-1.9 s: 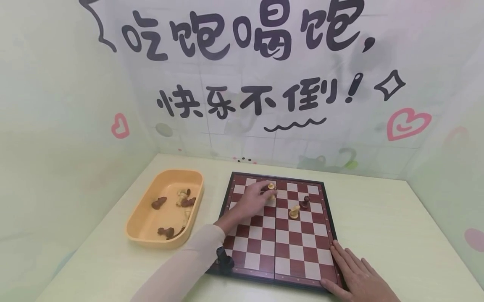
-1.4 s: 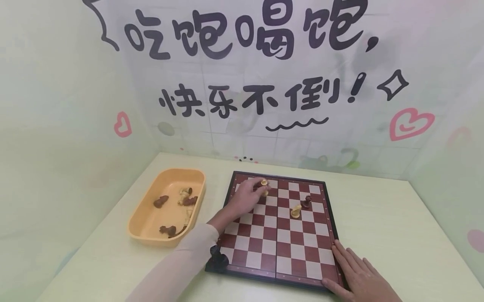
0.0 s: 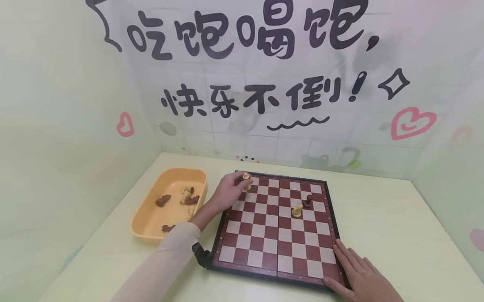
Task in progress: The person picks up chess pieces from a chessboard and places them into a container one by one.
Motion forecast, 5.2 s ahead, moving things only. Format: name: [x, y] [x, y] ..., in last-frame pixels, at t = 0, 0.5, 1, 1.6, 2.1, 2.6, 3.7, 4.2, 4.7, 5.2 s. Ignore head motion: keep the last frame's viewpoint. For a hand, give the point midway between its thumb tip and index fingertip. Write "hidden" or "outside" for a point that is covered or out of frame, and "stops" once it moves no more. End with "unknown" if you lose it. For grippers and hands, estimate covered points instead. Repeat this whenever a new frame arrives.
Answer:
cream chess piece with round top: [247, 180] [235, 175] [224, 176] [204, 174] [192, 178] [185, 185] hidden hidden hidden [181, 211]
left hand: [246, 180] [236, 176] [223, 176] [203, 174] [192, 179] [183, 187] [193, 180] [213, 177] [229, 177] [248, 177]

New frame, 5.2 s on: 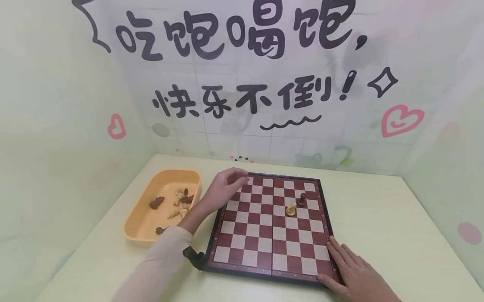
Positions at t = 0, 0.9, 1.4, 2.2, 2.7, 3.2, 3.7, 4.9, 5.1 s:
cream chess knight: [291, 210] [291, 210] [291, 210] [292, 209] [292, 209] [292, 209] [291, 209] [283, 202] [279, 200]
left hand: [242, 177] [271, 192] [279, 197] [287, 206] [288, 207] [289, 206] [288, 207] [280, 200] [276, 199]

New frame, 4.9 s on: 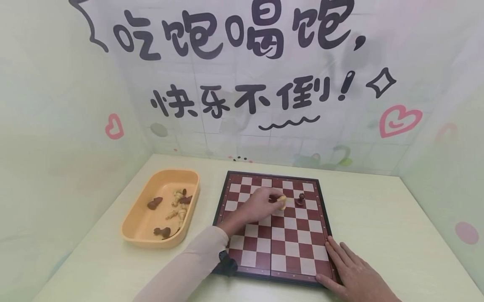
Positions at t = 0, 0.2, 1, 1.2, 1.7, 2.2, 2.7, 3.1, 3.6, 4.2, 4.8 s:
cream chess knight: [282, 202] [278, 201] [261, 200] [255, 200] [247, 200] [241, 198] [232, 195] [228, 193] [219, 191] [210, 184] [198, 184]
left hand: [279, 200] [274, 199] [258, 199] [252, 198] [244, 198] [237, 196] [229, 193] [224, 193] [216, 188] [206, 183] [193, 183]

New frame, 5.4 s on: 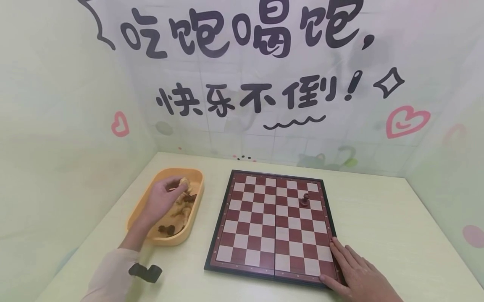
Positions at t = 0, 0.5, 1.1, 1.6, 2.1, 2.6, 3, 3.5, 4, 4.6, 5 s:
left hand: [182, 183] [179, 187] [180, 185] [198, 184] [215, 189] [229, 193] [237, 194] [256, 190] [273, 192] [285, 196] [291, 196]

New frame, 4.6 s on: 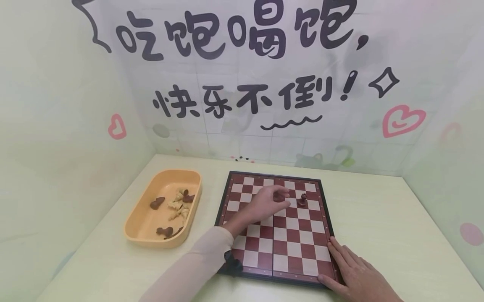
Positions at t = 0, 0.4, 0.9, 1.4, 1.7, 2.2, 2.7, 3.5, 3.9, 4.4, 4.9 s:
dark brown chess pawn: [302, 200] [302, 200] [302, 200] [302, 199] [302, 199] [302, 199] [301, 198] [291, 192] [282, 190] [275, 189] [263, 186]
left hand: [283, 196] [289, 196] [293, 194] [299, 196] [300, 196] [300, 195] [297, 195] [286, 188] [278, 186] [270, 186] [258, 183]

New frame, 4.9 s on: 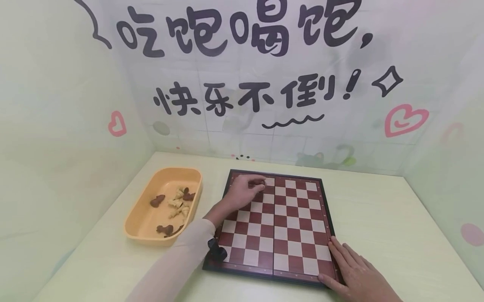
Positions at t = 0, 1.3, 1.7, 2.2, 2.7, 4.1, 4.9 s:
dark brown chess pawn: [264, 185] [230, 182] [224, 182] [215, 179] [203, 179] [181, 188] hidden
left hand: [259, 182] [224, 180] [219, 178] [209, 174] [196, 174] [175, 184] [174, 181]

